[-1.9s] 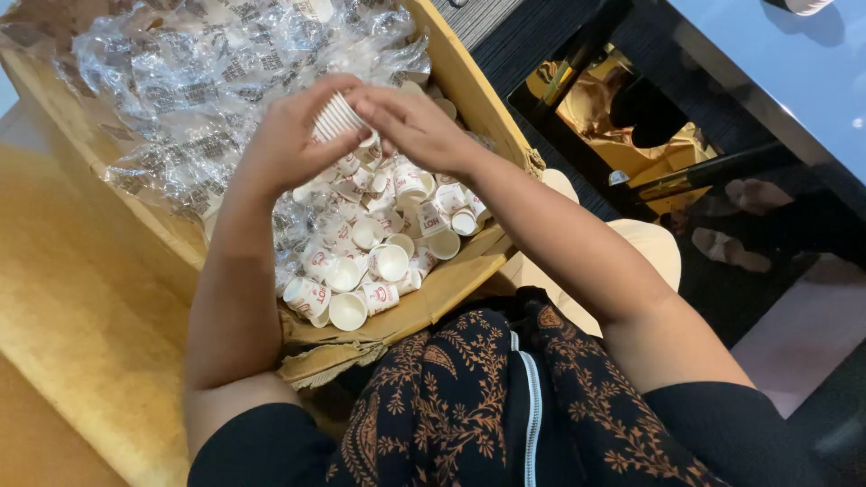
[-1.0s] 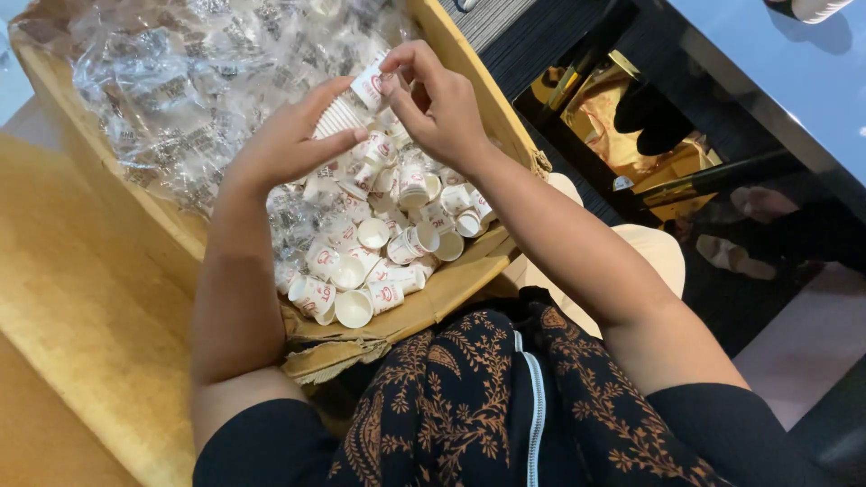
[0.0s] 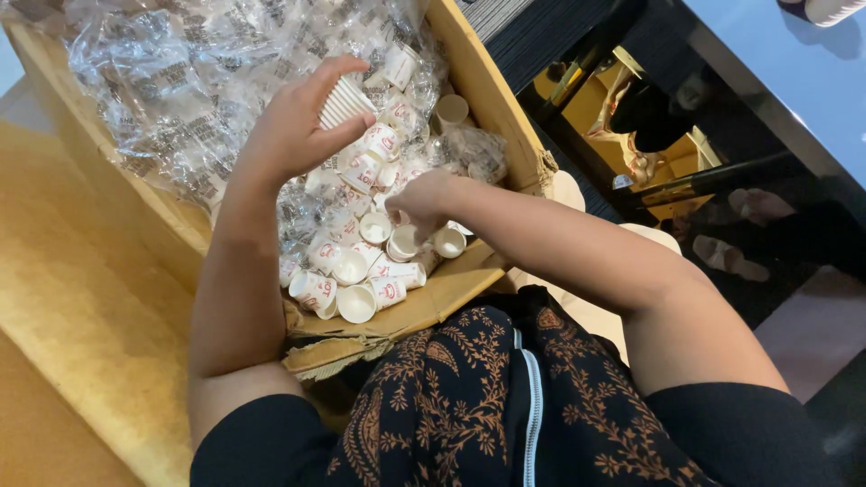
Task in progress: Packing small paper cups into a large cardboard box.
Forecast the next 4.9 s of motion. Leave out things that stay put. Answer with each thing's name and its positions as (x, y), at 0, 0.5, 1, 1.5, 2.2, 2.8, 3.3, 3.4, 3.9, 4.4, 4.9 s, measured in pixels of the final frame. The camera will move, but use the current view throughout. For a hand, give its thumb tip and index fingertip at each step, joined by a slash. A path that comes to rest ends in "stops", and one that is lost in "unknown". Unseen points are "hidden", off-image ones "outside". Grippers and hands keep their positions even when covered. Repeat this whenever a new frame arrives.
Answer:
stack of nested white paper cups: (345, 106) (343, 109) (349, 113) (340, 111) (359, 107) (370, 125) (366, 126) (362, 128) (358, 123) (349, 101) (353, 111)
left hand: (367, 121)/(361, 66) (368, 126)/(361, 73) (372, 131)/(365, 77) (368, 132)/(360, 76) (381, 129)/(376, 70) (389, 146)/(392, 88) (386, 148)/(390, 94) (385, 147)/(385, 90) (377, 148)/(380, 89) (372, 124)/(361, 38) (372, 136)/(369, 79)
right hand: (422, 246)/(400, 221) (423, 203)/(409, 202) (429, 277)/(397, 255) (408, 207)/(406, 202) (397, 91)/(396, 95) (434, 179)/(437, 179) (425, 158)/(410, 135) (416, 167)/(405, 138) (433, 178)/(414, 148) (387, 95)/(414, 34) (406, 68)/(421, 66)

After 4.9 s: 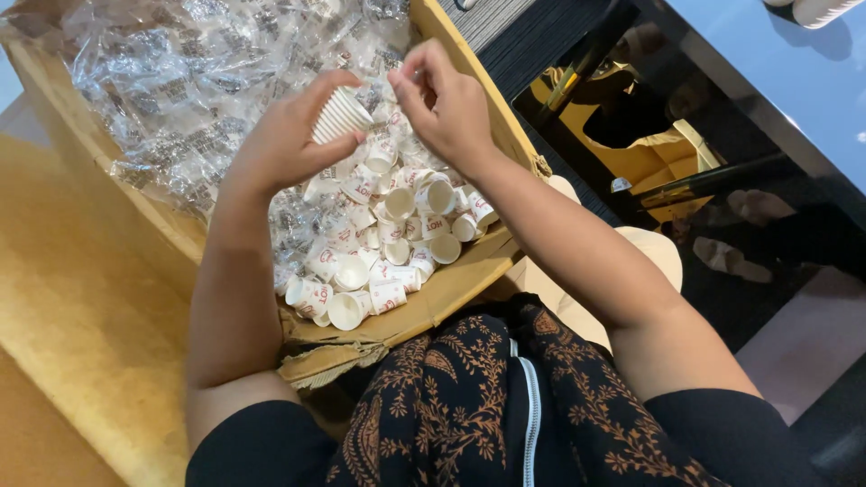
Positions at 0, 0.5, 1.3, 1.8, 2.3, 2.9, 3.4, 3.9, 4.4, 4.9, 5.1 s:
stack of nested white paper cups: (340, 118) (342, 121) (342, 124) (345, 116) (344, 116) (342, 126) (342, 107) (343, 105) (337, 100) (344, 112) (336, 109)
small white paper cup with red print: hidden hidden (415, 96) (365, 93) hidden hidden hidden hidden hidden hidden hidden
left hand: (359, 143)/(355, 87) (362, 141)/(361, 75) (360, 149)/(357, 82) (372, 147)/(363, 57) (361, 145)/(358, 68) (367, 147)/(355, 83) (371, 131)/(347, 59) (369, 123)/(346, 42) (362, 125)/(348, 58) (365, 132)/(352, 56) (361, 131)/(345, 57)
right hand: (391, 76)/(407, 73) (421, 181)/(418, 165) (409, 106)/(420, 78) (392, 95)/(384, 89) (402, 163)/(393, 152) (356, 109)/(341, 73) (405, 186)/(408, 186) (388, 53)/(388, 67) (379, 91)/(375, 108) (387, 162)/(375, 149) (401, 187)/(380, 152)

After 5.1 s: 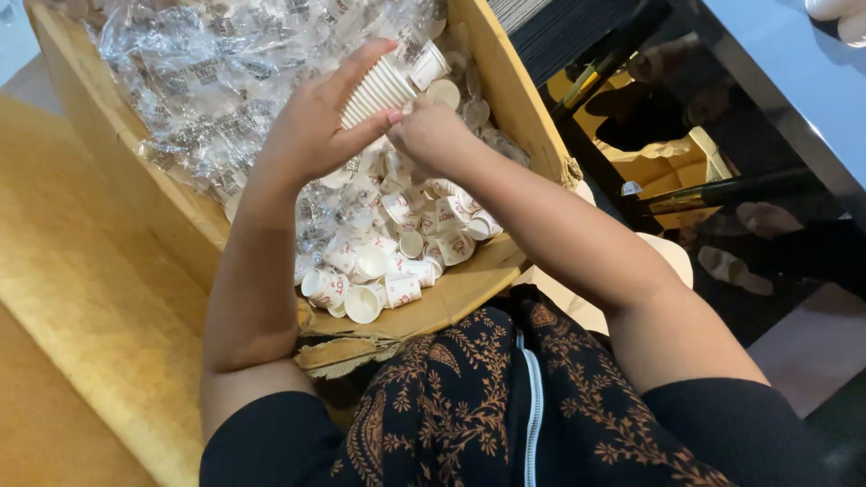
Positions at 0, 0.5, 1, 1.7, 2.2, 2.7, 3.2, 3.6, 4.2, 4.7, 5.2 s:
stack of nested white paper cups: (376, 93) (382, 98) (372, 88) (387, 116) (404, 105) (396, 101) (372, 87) (380, 95) (400, 95) (382, 77) (377, 65)
left hand: (399, 118)/(392, 43) (395, 131)/(385, 50) (392, 111)/(381, 32) (396, 137)/(396, 64) (418, 129)/(416, 47) (413, 130)/(412, 52) (391, 117)/(386, 33) (396, 114)/(389, 30) (416, 121)/(414, 40) (393, 103)/(377, 18) (388, 92)/(369, 15)
right hand: (424, 181)/(406, 144) (422, 94)/(398, 41) (439, 195)/(431, 189) (405, 91)/(396, 65) (392, 185)/(401, 169) (397, 184)/(394, 166) (404, 67)/(423, 75) (412, 66)/(400, 87) (467, 269)/(441, 244) (417, 34)/(413, 34) (426, 195)/(419, 186)

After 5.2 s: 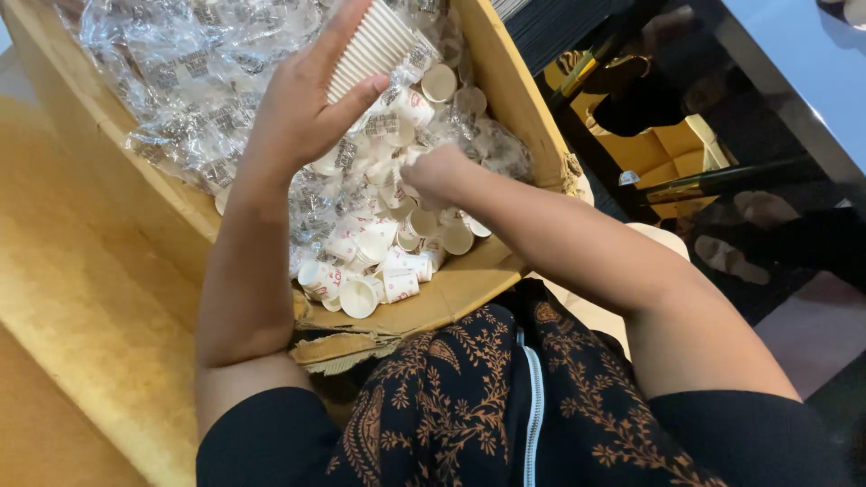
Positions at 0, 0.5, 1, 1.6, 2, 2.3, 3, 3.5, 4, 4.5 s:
stack of nested white paper cups: (369, 53) (386, 68) (380, 72) (384, 63) (394, 54) (364, 40) (321, 19) (377, 45) (377, 61) (373, 34)
left hand: (381, 81)/outside (396, 99)/(389, 16) (391, 102)/(385, 24) (395, 103)/(392, 16) (399, 87)/(385, 6) (373, 74)/outside (339, 51)/outside (383, 78)/outside (384, 91)/(378, 15) (378, 65)/outside
right hand: (421, 187)/(414, 178) (424, 178)/(422, 171) (421, 181)/(428, 166) (426, 46)/(396, 55) (420, 179)/(413, 169) (439, 43)/(422, 19) (423, 43)/(429, 52) (450, 72)/(449, 73) (415, 41)/(408, 66) (447, 109)/(442, 74)

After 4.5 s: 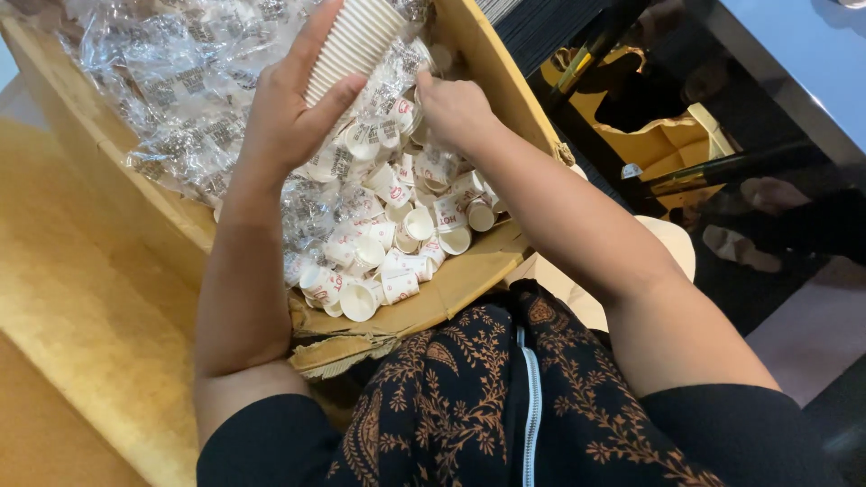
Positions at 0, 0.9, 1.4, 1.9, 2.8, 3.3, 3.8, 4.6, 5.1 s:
stack of nested white paper cups: (352, 47) (383, 78) (404, 70) (571, 137) outside outside outside outside hidden
crumpled clear plastic wrappers: (210, 77) (210, 77) (210, 77) (210, 77) (210, 77) (210, 77) (210, 77) (265, 97) (274, 126)
left hand: (360, 78)/(329, 1) (382, 109)/(381, 36) (385, 91)/(380, 30) (500, 62)/(560, 132) (410, 249)/(431, 210) (357, 170)/(360, 143) (371, 199)/(370, 186) (354, 183)/(346, 168) (310, 180)/(318, 142)
right hand: (440, 112)/(432, 78) (423, 41)/(408, 35) (379, 140)/outside (527, 127)/(551, 79) (840, 53)/outside (839, 64)/outside (756, 106)/(823, 104) (427, 189)/(410, 165) (432, 194)/(412, 144)

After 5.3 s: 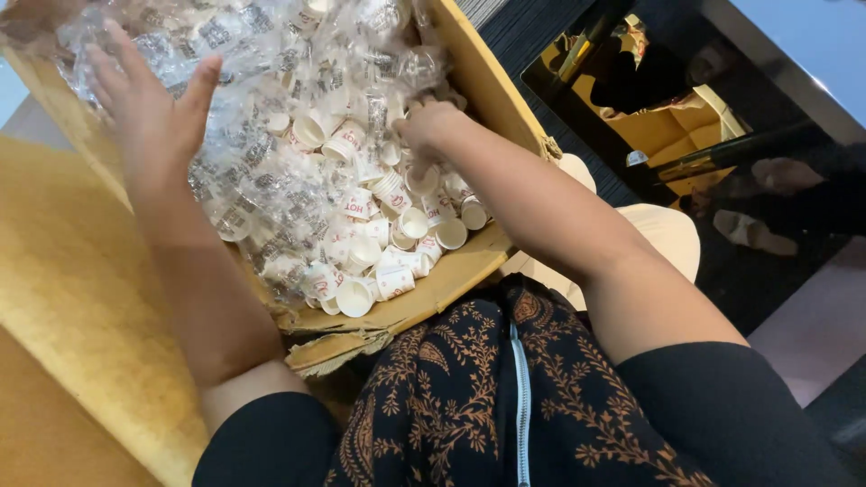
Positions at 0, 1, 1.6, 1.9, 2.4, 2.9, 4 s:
crumpled clear plastic wrappers: (237, 101) (268, 129) (208, 110) (203, 89) stops
small white paper cup with red print: hidden hidden hidden hidden (340, 76) (297, 82) (323, 95)
left hand: (225, 76)/(105, 16) (242, 90)/(217, 75) (312, 161)/(317, 151) (322, 155)/(325, 119) (379, 106)/(345, 47) (349, 102)/(310, 53) (360, 122)/(340, 77)
right hand: (417, 179)/(391, 109) (397, 176)/(353, 153) (391, 84)/(390, 75) (408, 141)/(389, 90) (345, 112)/(343, 55) (337, 133)/(315, 84) (331, 116)/(343, 104)

